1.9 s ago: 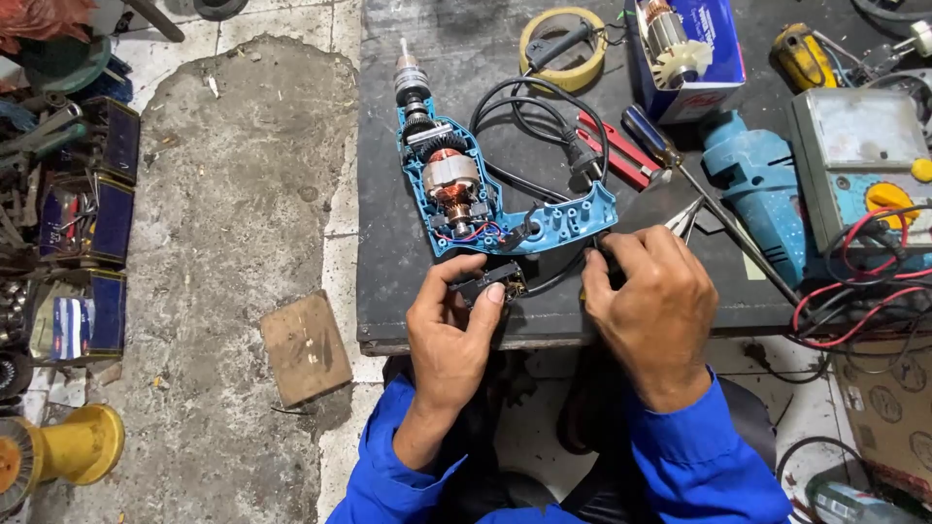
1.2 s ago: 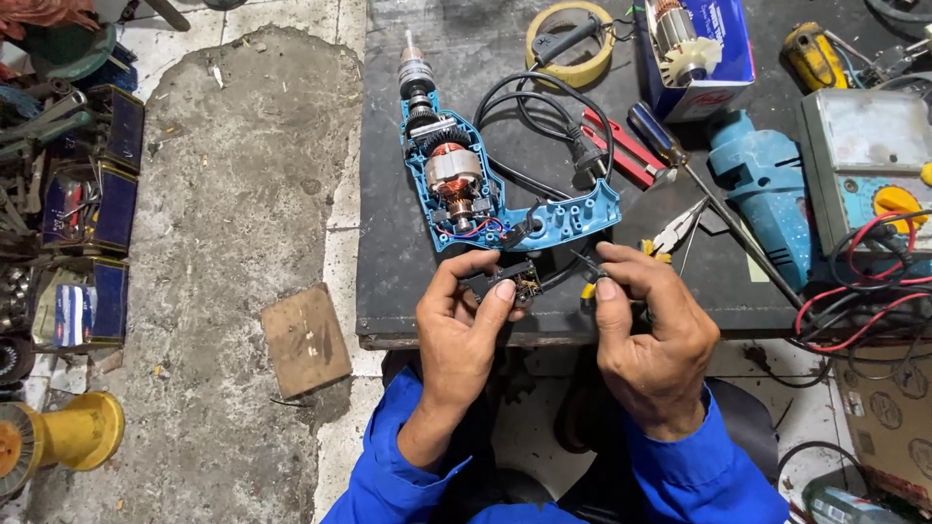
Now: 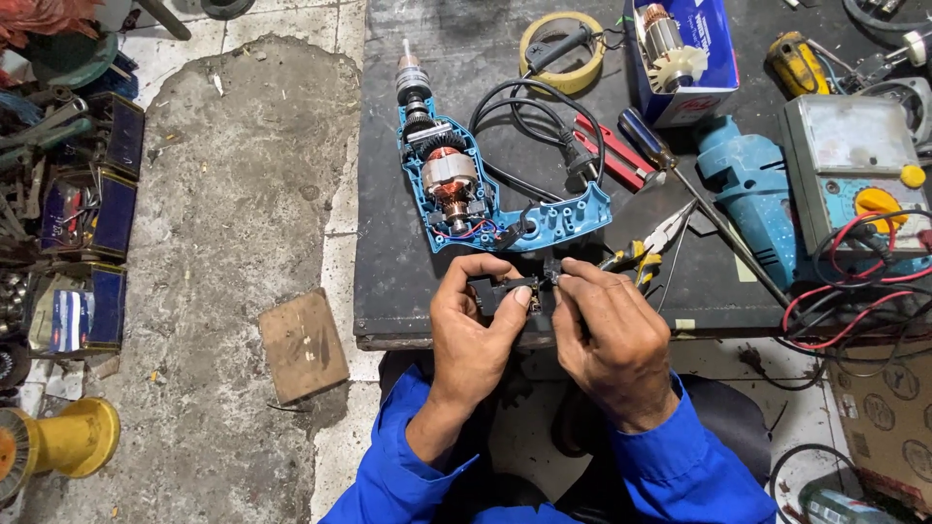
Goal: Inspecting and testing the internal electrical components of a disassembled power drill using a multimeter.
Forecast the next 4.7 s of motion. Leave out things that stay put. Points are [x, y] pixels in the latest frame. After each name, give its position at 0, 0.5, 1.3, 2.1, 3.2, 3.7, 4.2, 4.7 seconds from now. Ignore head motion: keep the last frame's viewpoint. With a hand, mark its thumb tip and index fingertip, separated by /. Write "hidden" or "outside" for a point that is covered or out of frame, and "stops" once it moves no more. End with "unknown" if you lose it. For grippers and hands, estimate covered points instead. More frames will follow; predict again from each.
black trigger switch body: [511, 291] [515, 285] [520, 285] [521, 282] stops
black switch cover with round button: [552, 274] [562, 278] [592, 283] [562, 281] [546, 283] stops
left hand: [524, 289]/[506, 266] [525, 282]/[510, 265] [533, 286]/[506, 250] [529, 282]/[512, 254] [518, 277]/[511, 255] [523, 276]/[515, 256] [522, 277]/[514, 256] [489, 269]/[516, 252]
right hand: [562, 283]/[557, 283] [576, 279]/[576, 274] [622, 275]/[601, 267] [560, 291]/[566, 261] [550, 295]/[554, 267] [540, 299]/[543, 270] [537, 301]/[540, 272] [542, 295]/[545, 265]

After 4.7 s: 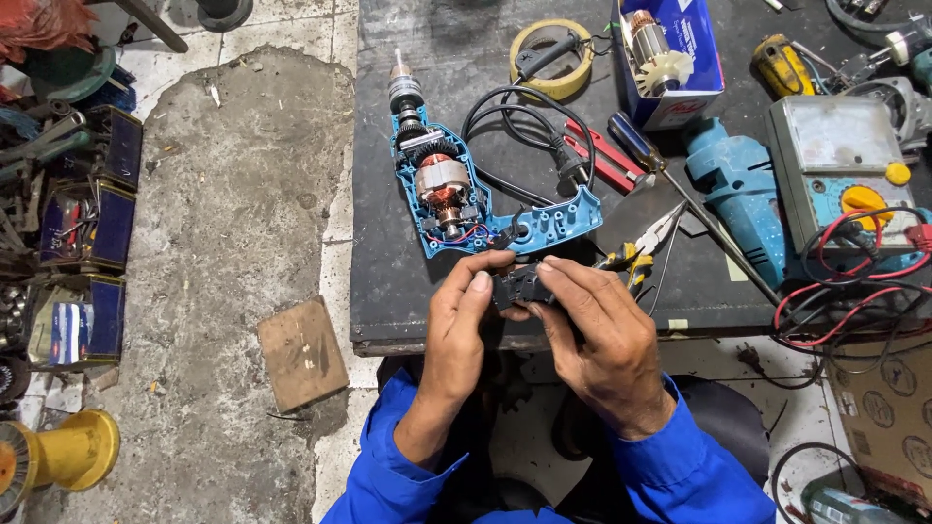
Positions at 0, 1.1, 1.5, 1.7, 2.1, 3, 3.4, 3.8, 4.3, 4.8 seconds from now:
left hand: [480, 274]/[508, 256] [503, 283]/[513, 249] [504, 286]/[512, 252] [504, 286]/[514, 252] [489, 279]/[511, 247] [490, 279]/[510, 247] [508, 291]/[511, 251] [524, 297]/[513, 257] stops
right hand: [533, 297]/[535, 268] [535, 298]/[545, 266] [533, 297]/[548, 273] [544, 290]/[547, 273] [549, 290]/[551, 276] [546, 289]/[546, 277] [545, 289]/[544, 277] [546, 292]/[541, 281] [555, 289]/[545, 275] [546, 293]/[550, 264]

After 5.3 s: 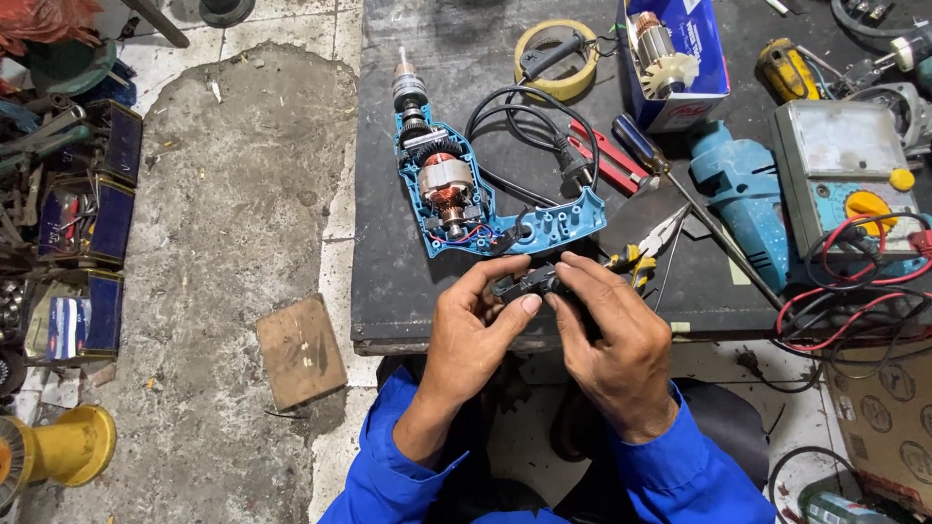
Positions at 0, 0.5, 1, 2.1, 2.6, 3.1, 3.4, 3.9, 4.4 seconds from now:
black switch cover with round button: [543, 284] [533, 280] [534, 283] [557, 288] [554, 294] [550, 293] [548, 290] [551, 290] [591, 270]
left hand: [529, 300]/[520, 260] [523, 294]/[517, 258] [525, 296]/[521, 261] [518, 286]/[521, 260] [522, 288]/[522, 262] [534, 295]/[525, 259] [533, 291]/[524, 257] [519, 284]/[522, 260] [510, 283]/[516, 259]
right hand: [550, 293]/[553, 270] [545, 297]/[533, 284] [549, 294]/[538, 286] [583, 289]/[579, 276] [576, 289]/[579, 274] [573, 288]/[573, 273] [550, 306]/[561, 266] [555, 302]/[566, 271] [588, 280]/[611, 242]

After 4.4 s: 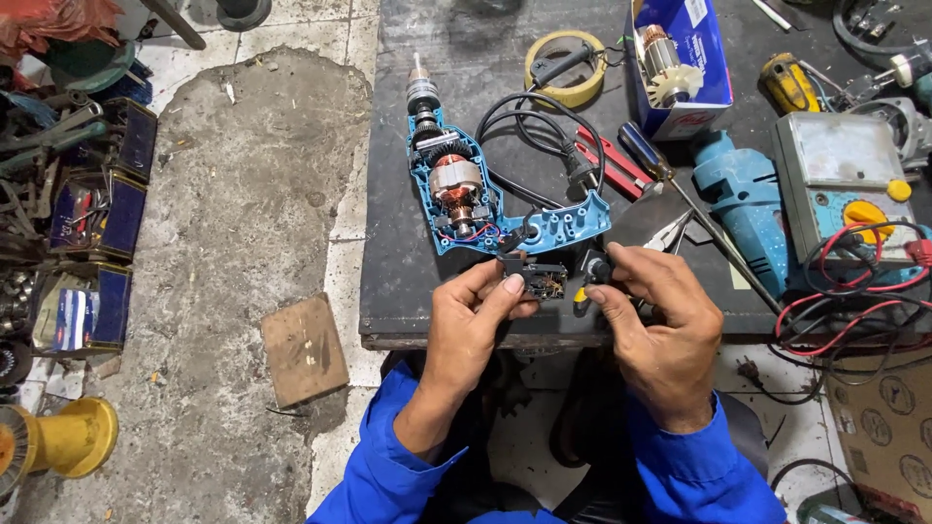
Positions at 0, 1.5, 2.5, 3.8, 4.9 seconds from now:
black switch cover with round button: [596, 268] [549, 283] [547, 283] [536, 289] [541, 290]
left hand: [517, 280]/[522, 257] [524, 281]/[527, 256] [533, 283]/[528, 254] [536, 298]/[510, 256] [536, 308]/[521, 262]
right hand: [593, 277]/[616, 241] [555, 291]/[559, 279] [559, 294]/[551, 284] [554, 301]/[555, 272] [555, 294]/[562, 271]

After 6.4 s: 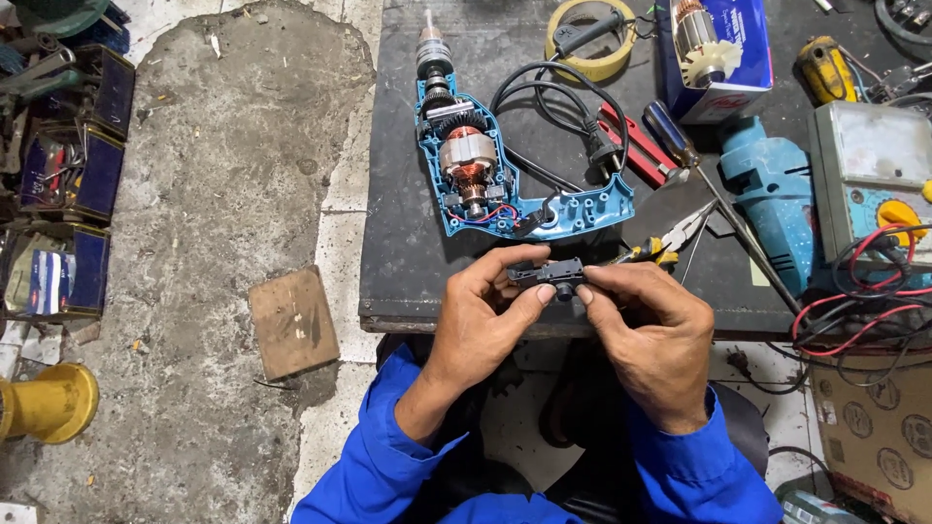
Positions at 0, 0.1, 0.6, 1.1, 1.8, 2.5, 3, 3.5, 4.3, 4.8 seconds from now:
black trigger switch body: [546, 272] [545, 272] [541, 282] [535, 292] [542, 294] [554, 290] [555, 293] [557, 290] stops
black switch cover with round button: [564, 285] [562, 285] [561, 289] [557, 301] [561, 304] [570, 304] [574, 306] [575, 302] stops
left hand: [541, 289]/[541, 250] [541, 289]/[539, 251] [561, 300]/[550, 258] [546, 303]/[546, 273] [550, 308]/[544, 272] [552, 300]/[563, 261] [556, 312]/[555, 268] [559, 304]/[557, 273] [564, 301]/[565, 268] [563, 294]/[564, 263]
right hand: [581, 283]/[587, 268] [581, 283]/[587, 268] [574, 292]/[585, 262] [570, 306]/[567, 268] [560, 307]/[563, 284] [585, 297]/[588, 264] [588, 305]/[593, 273] [587, 303]/[587, 267] [592, 299]/[593, 261] [588, 293]/[587, 257]

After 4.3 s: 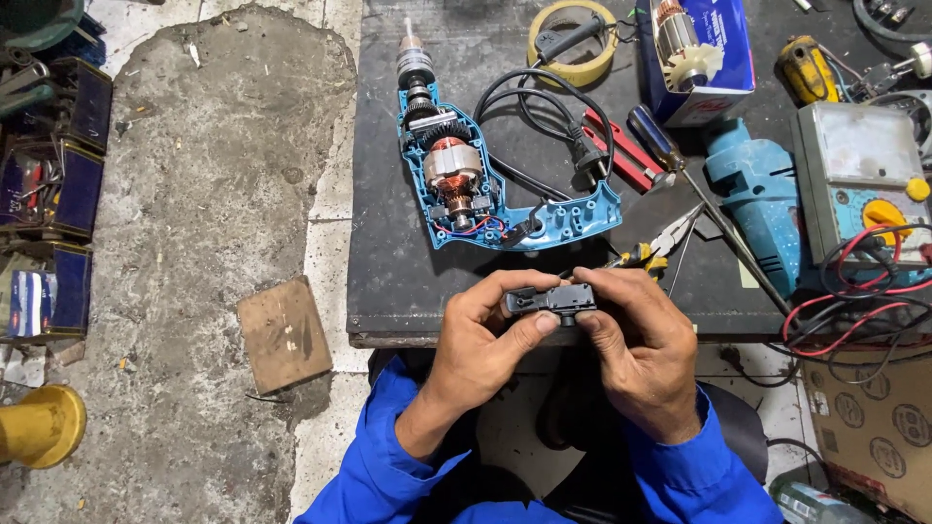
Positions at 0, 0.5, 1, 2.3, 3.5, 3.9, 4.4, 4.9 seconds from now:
black trigger switch body: [550, 300] [546, 299] [545, 299] [540, 297] [542, 296] [537, 286] [543, 288] [546, 288]
black switch cover with round button: [569, 311] [565, 311] [564, 313] [559, 309] [562, 306] [552, 293] [560, 298] [563, 301]
left hand: [554, 316]/[553, 281] [552, 308]/[552, 276] [551, 312]/[549, 282] [549, 309]/[548, 282] [542, 302]/[543, 268] [532, 287]/[532, 262] [541, 291]/[538, 265] [545, 294]/[541, 262]
right hand: [581, 313]/[582, 273] [578, 306]/[575, 270] [572, 311]/[574, 267] [574, 305]/[564, 268] [602, 302]/[578, 266] [604, 299]/[578, 259] [582, 306]/[576, 255] [574, 310]/[570, 256]

